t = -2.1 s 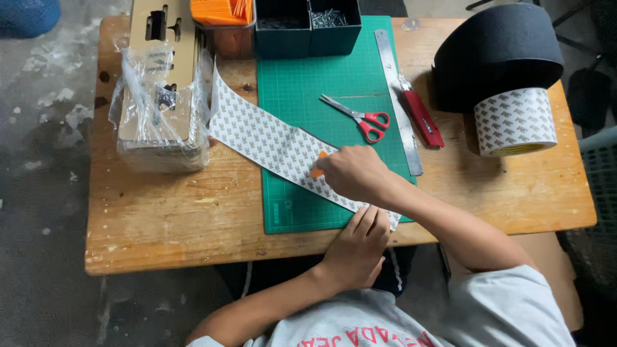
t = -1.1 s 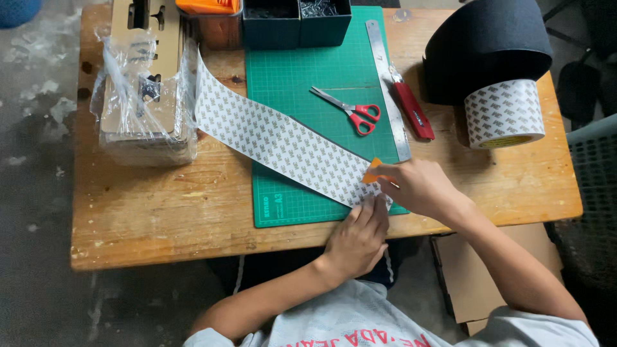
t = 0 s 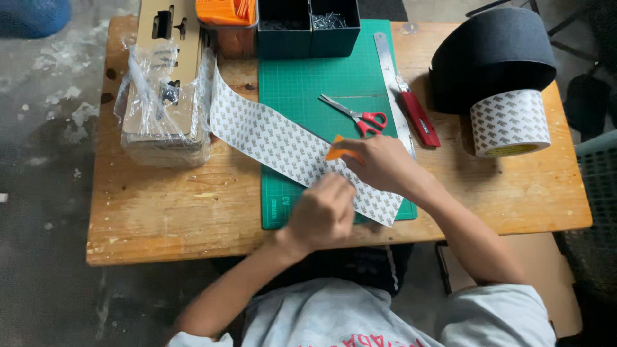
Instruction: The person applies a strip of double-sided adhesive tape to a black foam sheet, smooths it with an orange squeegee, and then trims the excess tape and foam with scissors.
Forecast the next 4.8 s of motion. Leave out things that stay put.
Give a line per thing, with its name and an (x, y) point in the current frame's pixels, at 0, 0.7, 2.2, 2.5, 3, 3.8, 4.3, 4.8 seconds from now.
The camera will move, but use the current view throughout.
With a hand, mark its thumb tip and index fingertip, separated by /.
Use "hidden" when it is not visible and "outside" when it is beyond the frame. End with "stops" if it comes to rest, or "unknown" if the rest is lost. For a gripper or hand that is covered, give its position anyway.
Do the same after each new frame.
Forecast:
white patterned tape strip on black foam: (297, 154) (308, 156) (301, 143) (301, 145) (302, 147) (301, 148) (301, 159) (311, 170)
orange squeegee: (337, 149) (338, 154) (336, 182) (384, 203) (355, 166) (394, 196) (438, 186) (420, 176)
left hand: (348, 203)/(354, 194) (312, 161)/(310, 133) (290, 143)/(303, 127) (292, 144)/(303, 127) (291, 147)/(303, 128) (293, 147)/(305, 129) (293, 157)/(310, 128) (313, 164)/(302, 162)
right hand: (346, 157)/(335, 147) (345, 159)/(345, 163) (348, 198)/(336, 184) (392, 221)/(383, 201) (363, 175)/(362, 176) (402, 215)/(392, 195) (437, 194)/(431, 177) (415, 180)/(408, 158)

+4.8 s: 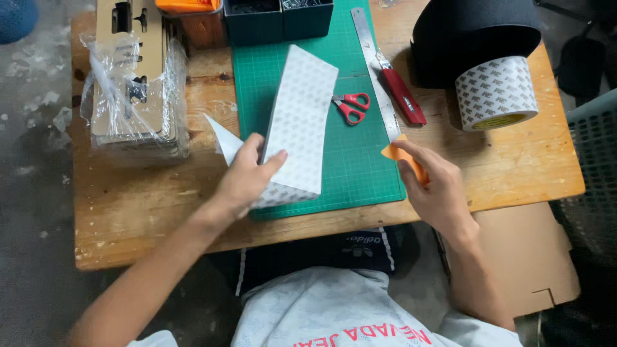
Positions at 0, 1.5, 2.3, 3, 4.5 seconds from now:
white patterned tape strip on black foam: (294, 159) (365, 200) (353, 185) (345, 180) (351, 188)
orange squeegee: (403, 156) (356, 154) (328, 152) (335, 144) (334, 158)
left hand: (293, 152)/(283, 151) (368, 269)/(350, 266) (350, 212)/(345, 175) (350, 210)/(344, 180) (358, 218)/(348, 182)
right hand: (399, 161)/(390, 139) (359, 165)/(351, 154) (336, 152)/(341, 158) (341, 156)/(347, 158) (339, 166)/(337, 166)

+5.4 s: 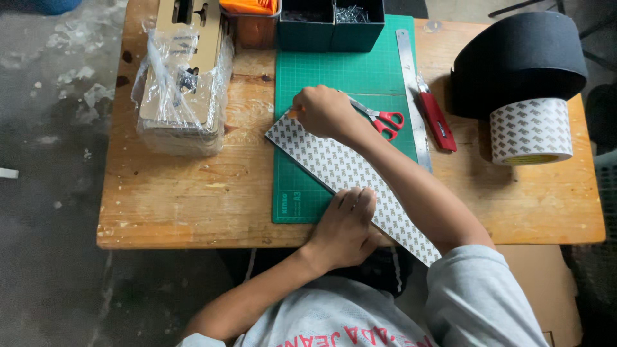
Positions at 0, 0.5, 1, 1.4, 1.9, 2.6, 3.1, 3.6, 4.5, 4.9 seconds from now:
white patterned tape strip on black foam: (371, 185) (392, 211) (373, 197) (370, 189) (381, 195) (394, 172) (386, 165) (385, 172) (386, 196) (383, 195)
orange squeegee: (291, 115) (350, 163) (344, 157) (294, 121) (329, 140) (345, 160) (356, 174) (295, 136) (363, 171) (327, 151)
left hand: (384, 235)/(374, 196) (388, 242)/(389, 206) (394, 246)/(382, 211) (388, 246)/(384, 208) (397, 247)/(393, 202) (394, 248)/(388, 218) (394, 249)/(392, 204) (393, 247)/(391, 203) (394, 245)/(388, 200) (393, 244)/(386, 197)
right hand: (297, 116)/(296, 113) (355, 167)/(351, 167) (347, 166)/(344, 166) (300, 122)/(298, 121) (332, 143)/(324, 142) (336, 170)/(343, 176) (358, 185)/(351, 185) (304, 132)/(298, 136) (371, 180)/(370, 182) (335, 156)/(331, 155)

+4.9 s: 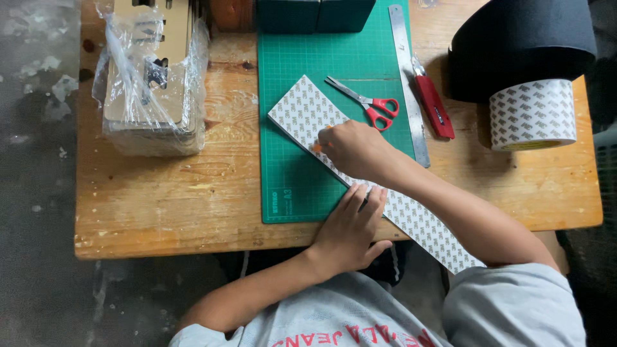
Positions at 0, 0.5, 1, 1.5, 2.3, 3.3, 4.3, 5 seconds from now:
white patterned tape strip on black foam: (381, 191) (376, 187) (371, 180) (369, 177) (379, 191) (330, 114) (315, 117) (311, 117)
orange squeegee: (319, 145) (271, 105) (368, 170) (302, 123) (357, 93) (374, 193) (340, 132) (350, 167)
left hand: (392, 243)/(384, 194) (390, 249)/(383, 192) (392, 247)/(380, 195) (389, 247)/(379, 191) (313, 143)/(345, 115) (337, 192)/(322, 196) (362, 241)/(358, 231) (363, 245)/(360, 228)
right hand: (328, 150)/(324, 149) (282, 108)/(281, 106) (374, 178)/(370, 176) (307, 125)/(307, 125) (352, 104)/(347, 87) (372, 204)/(365, 192) (349, 139)/(347, 137) (355, 179)/(351, 176)

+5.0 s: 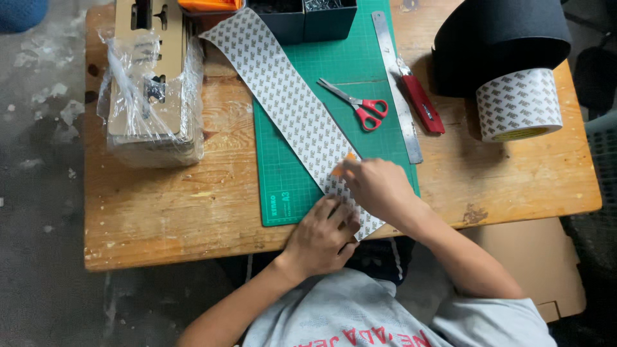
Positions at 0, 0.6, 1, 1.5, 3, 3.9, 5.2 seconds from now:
white patterned tape strip on black foam: (301, 120) (289, 115) (287, 114) (289, 117) (290, 100) (282, 103) (281, 114)
orange squeegee: (342, 166) (301, 148) (283, 120) (332, 188) (344, 183) (259, 103) (304, 117)
left hand: (359, 239)/(356, 223) (356, 236)/(356, 217) (358, 238)/(352, 218) (347, 237)/(342, 228) (373, 259)/(370, 218) (373, 251)/(363, 216) (365, 243)/(356, 203)
right hand: (348, 177)/(345, 175) (307, 149)/(307, 150) (280, 129)/(279, 121) (342, 205)/(340, 202) (355, 204)/(354, 201) (256, 106)/(256, 102) (309, 111)/(317, 125)

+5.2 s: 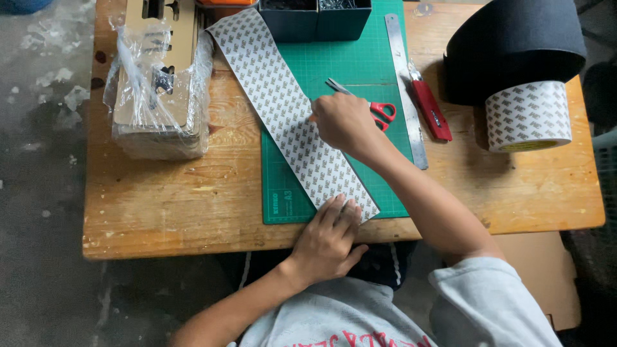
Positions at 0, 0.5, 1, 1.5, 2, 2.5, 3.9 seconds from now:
white patterned tape strip on black foam: (289, 114) (304, 123) (307, 132) (300, 145) (284, 138) (279, 163) (272, 167)
orange squeegee: (312, 118) (316, 100) (333, 137) (293, 132) (346, 128) (405, 178) (388, 184)
left hand: (367, 249)/(360, 208) (368, 260)/(358, 231) (335, 209)/(337, 180) (333, 209)/(333, 178) (347, 183)/(331, 138) (362, 158)/(328, 142) (384, 233)/(381, 196)
right hand: (317, 112)/(324, 127) (314, 106)/(312, 101) (337, 143)/(335, 139) (289, 137)/(284, 135) (342, 137)/(336, 125) (400, 190)/(398, 175) (391, 193)/(387, 190)

